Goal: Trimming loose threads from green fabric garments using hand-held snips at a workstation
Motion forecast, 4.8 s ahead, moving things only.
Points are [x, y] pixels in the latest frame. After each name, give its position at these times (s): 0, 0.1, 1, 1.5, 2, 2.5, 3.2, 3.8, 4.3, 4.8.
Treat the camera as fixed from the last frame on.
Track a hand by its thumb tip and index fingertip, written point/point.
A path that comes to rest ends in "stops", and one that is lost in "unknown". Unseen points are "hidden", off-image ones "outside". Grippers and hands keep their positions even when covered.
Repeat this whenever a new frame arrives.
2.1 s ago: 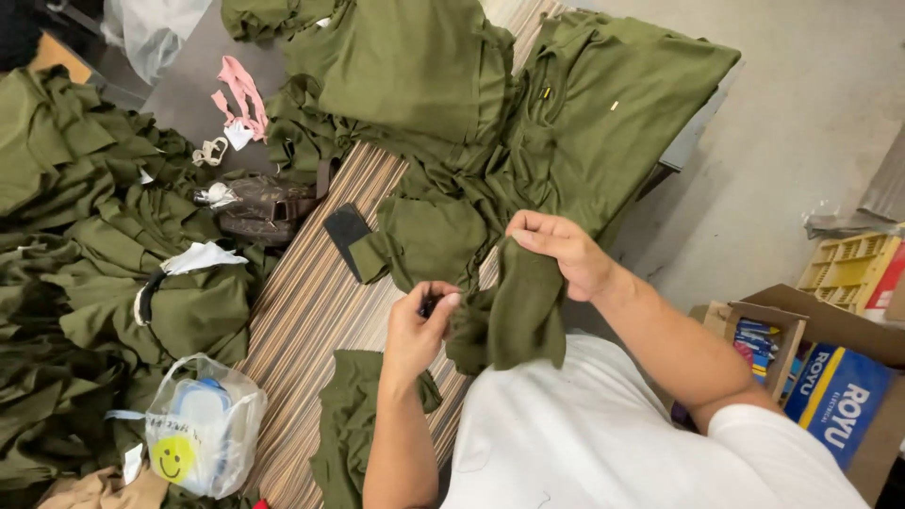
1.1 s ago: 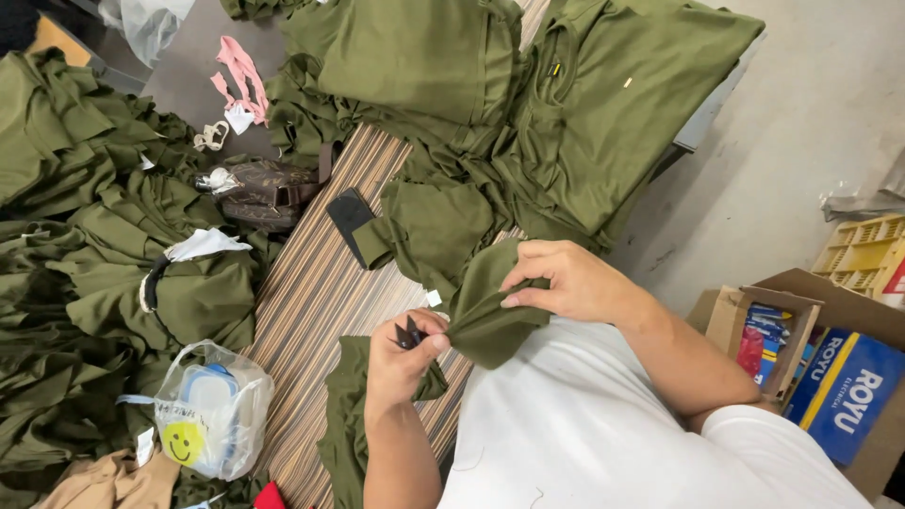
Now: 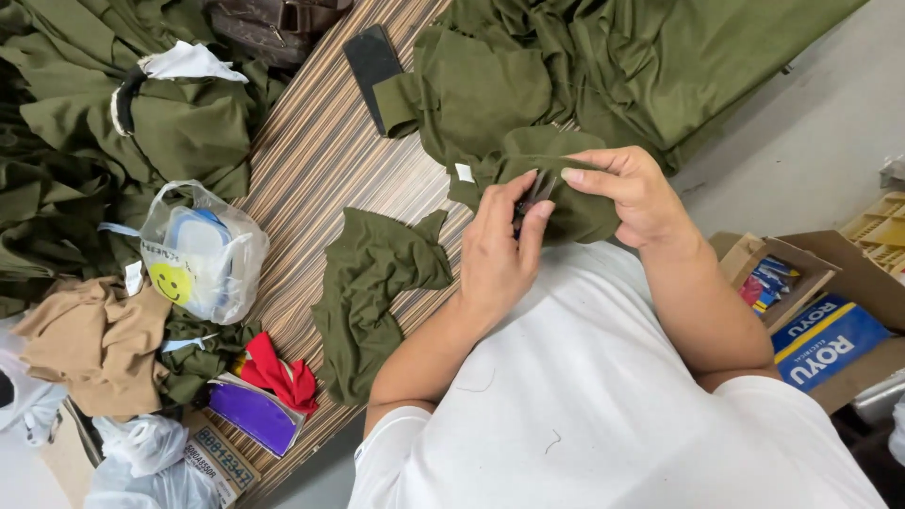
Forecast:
olive green shirt with white tag: [523, 139] [522, 140] [517, 136] [514, 134] [508, 136] [488, 141] [487, 146] [491, 141] [495, 127] [494, 123]
blue-handled thread snips: [526, 205] [532, 200] [531, 196] [526, 195] [525, 191] [531, 189] [497, 205] [490, 194] hidden hidden
black smartphone: [375, 71] [375, 71] [375, 71] [375, 71] [375, 71] [375, 71] [375, 71] [375, 71] [370, 39] [385, 44]
left hand: [545, 205]/[531, 175] [550, 208]/[534, 178] [549, 202]/[531, 182] [542, 200]/[527, 180] [543, 197]/[521, 175] [548, 196]/[528, 174] [515, 199]/[497, 171] [501, 186]/[498, 162] [388, 33]/[351, 57] [419, 53]/[368, 50]
right hand: [567, 175]/[550, 164] [568, 176]/[549, 165] [568, 174]/[544, 167] [561, 174]/[538, 169] [556, 183]/[539, 181] [548, 182]/[544, 182] [535, 180]/[523, 177] [533, 178]/[532, 182] [545, 161]/[546, 162] [544, 153]/[547, 155]

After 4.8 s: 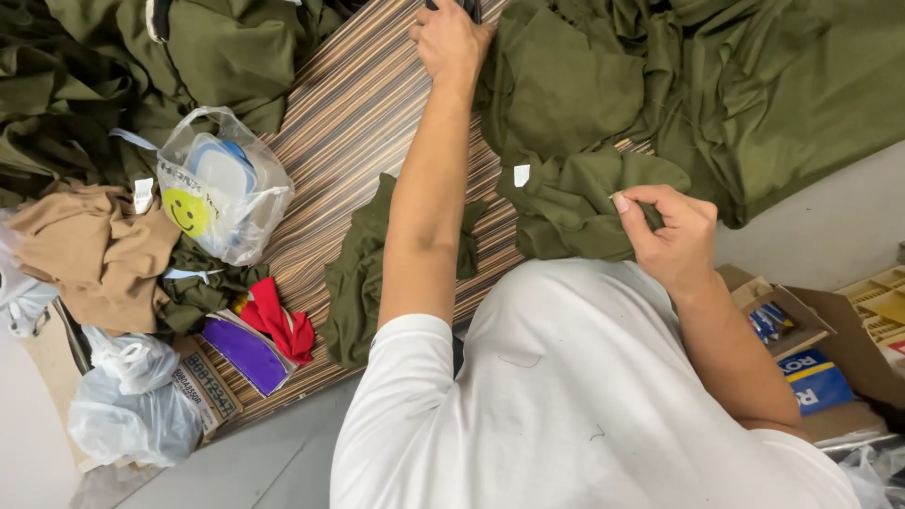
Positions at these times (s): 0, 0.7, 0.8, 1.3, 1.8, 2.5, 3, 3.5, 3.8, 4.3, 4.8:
olive green shirt with white tag: [577, 148] [576, 163] [577, 165] [594, 208] [591, 220] [554, 218] [557, 218] [555, 217] [558, 221] [549, 218] [553, 214]
blue-handled thread snips: hidden [525, 133] [508, 134] [549, 287] [530, 287] [523, 268] [519, 278] [521, 289] [506, 301] [531, 308] [499, 299]
black smartphone: [464, 7] [449, 80] stops
left hand: [497, 25]/[443, 8] [532, 138]/[523, 127] [517, 135]/[509, 124] [592, 290]/[600, 279] [561, 285]/[557, 289] [564, 274]/[560, 274] [544, 285]/[538, 297] [553, 308]/[548, 302] [508, 270]/[546, 298] [542, 275]/[556, 313] [506, 254]/[531, 292]
right hand: [623, 197]/[624, 199] [604, 205]/[604, 211] [604, 211]/[605, 215] [597, 287]/[591, 281] [589, 282]/[579, 281] [587, 275]/[584, 276] [562, 308]/[558, 300] [575, 299]/[574, 301] [589, 278]/[589, 279] [577, 285]/[579, 290] [589, 279]/[588, 285]

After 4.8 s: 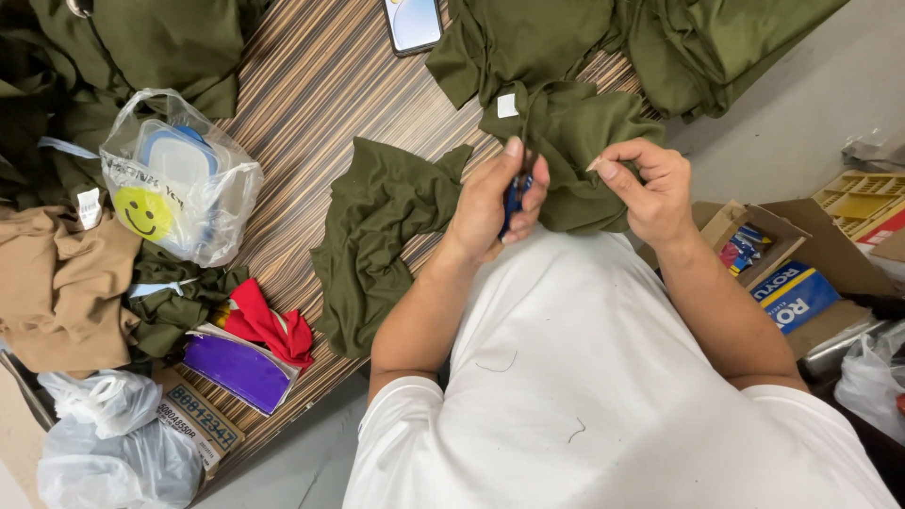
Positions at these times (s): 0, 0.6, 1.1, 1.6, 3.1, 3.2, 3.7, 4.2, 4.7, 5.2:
olive green shirt with white tag: [552, 99] [553, 98] [553, 101] [553, 102] [557, 106] [556, 105] [556, 99] [575, 98] [615, 45] [617, 47]
blue-handled thread snips: [516, 191] [551, 209] [544, 216] [531, 200] [529, 201] [531, 200] [499, 145] [569, 157] [629, 125] [562, 118]
left hand: [516, 136]/[548, 176] [556, 162]/[580, 202] [553, 167]/[575, 212] [528, 149]/[562, 187] [527, 158]/[554, 194] [529, 158]/[556, 192] [501, 144]/[522, 163] [593, 160]/[587, 164] [672, 118]/[653, 135] [583, 94]/[576, 125]
right hand: [600, 159]/[600, 167] [592, 167]/[596, 169] [597, 164]/[599, 166] [604, 167]/[597, 174] [580, 198]/[577, 184] [579, 195]/[582, 187] [590, 169]/[590, 169] [609, 157]/[608, 159] [636, 151]/[641, 140] [637, 138]/[635, 154]

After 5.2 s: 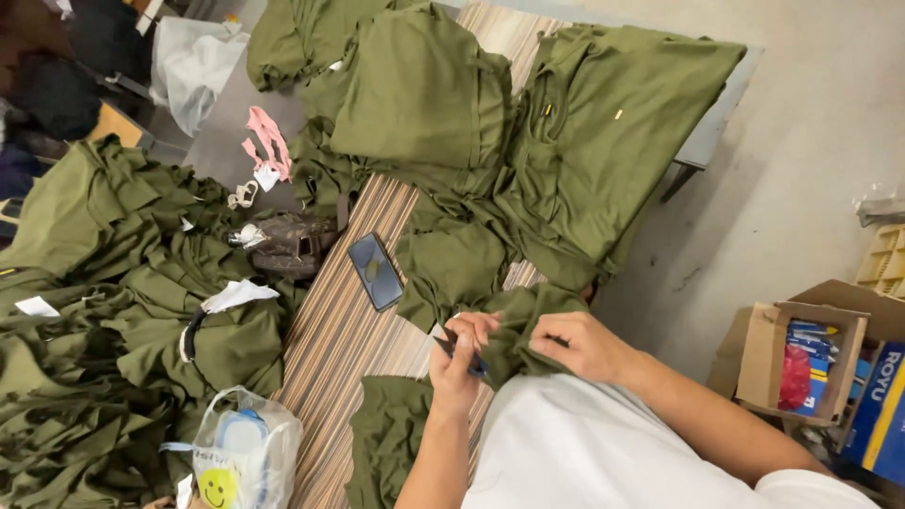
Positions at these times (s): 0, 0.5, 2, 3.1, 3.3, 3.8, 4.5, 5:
olive green shirt with white tag: [488, 290] [481, 288] [468, 291] [456, 289] [455, 289] [460, 298] [454, 286] [456, 283]
blue-handled thread snips: [460, 352] [472, 346] [468, 340] [464, 337] [457, 339] [471, 348] [460, 334] [449, 330]
left hand: [464, 334]/[476, 350] [476, 338]/[486, 340] [479, 338]/[474, 335] [474, 329]/[472, 336] [470, 328]/[469, 333] [498, 337]/[484, 345] [486, 318]/[467, 342] [476, 307]/[459, 340]
right hand: [529, 342]/[537, 351] [527, 344]/[540, 346] [497, 318]/[503, 320] [489, 334]/[494, 331] [482, 336]/[487, 334] [506, 324]/[517, 322] [499, 328]/[492, 327] [487, 323]/[487, 324]

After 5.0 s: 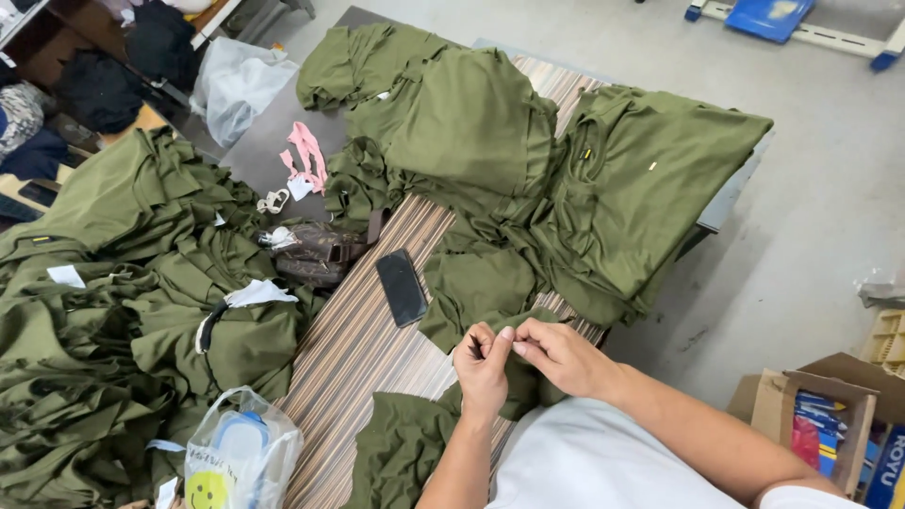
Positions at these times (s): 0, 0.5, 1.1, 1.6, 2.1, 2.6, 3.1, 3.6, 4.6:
olive green shirt with white tag: [492, 304] [493, 306] [500, 320] [502, 322] [490, 337] [489, 347] [492, 348] [493, 344] [496, 330]
blue-handled thread snips: [481, 349] [479, 357] [466, 354] [488, 368] [468, 399] [454, 389] [463, 372] [464, 342] [476, 351]
left hand: [509, 329]/[489, 360] [506, 337]/[485, 369] [501, 345]/[495, 329] [517, 362]/[517, 354] [493, 382]/[495, 370] [469, 373]/[471, 377] [487, 363]/[484, 350] [494, 336]/[494, 335] [501, 340]/[502, 336]
right hand: [519, 346]/[518, 347] [520, 357]/[522, 357] [527, 352]/[526, 356] [530, 367]/[532, 357] [514, 378]/[518, 376] [525, 367]/[523, 363] [523, 341]/[518, 336] [536, 328]/[521, 339] [524, 325]/[516, 339]

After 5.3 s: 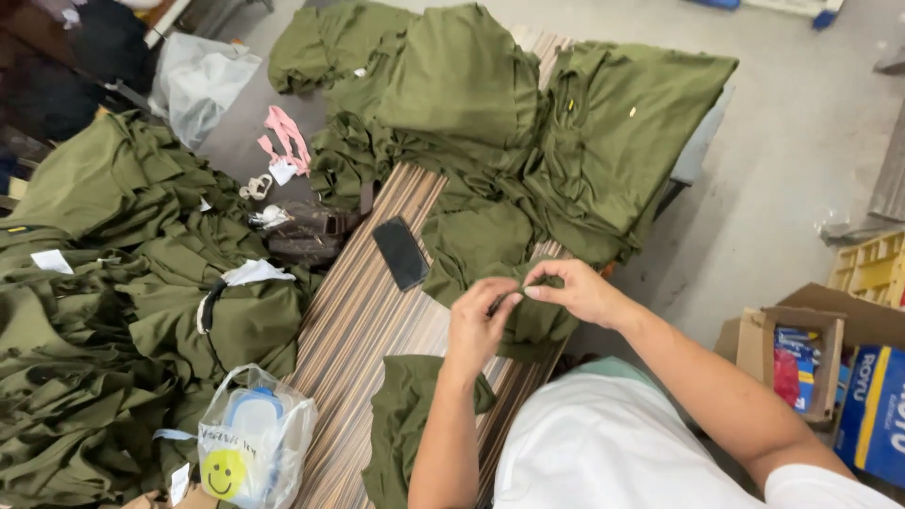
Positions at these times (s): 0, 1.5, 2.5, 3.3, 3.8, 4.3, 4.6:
olive green shirt with white tag: [498, 271] [500, 263] [500, 259] [527, 261] [509, 233] [503, 243] [501, 251]
blue-handled thread snips: [495, 304] [489, 293] [506, 293] [479, 288] [493, 289] [496, 294] [511, 298]
left hand: [520, 294]/[518, 289] [510, 279]/[510, 270] [525, 280]/[531, 291] [463, 254]/[476, 260] [472, 258]/[486, 267] [487, 263]/[499, 267] [512, 270]/[522, 282]
right hand: [524, 293]/[520, 288] [540, 268]/[534, 268] [527, 299]/[523, 293] [505, 204]/[515, 198] [536, 271]/[522, 268] [539, 299]/[534, 292] [545, 325]/[559, 312]

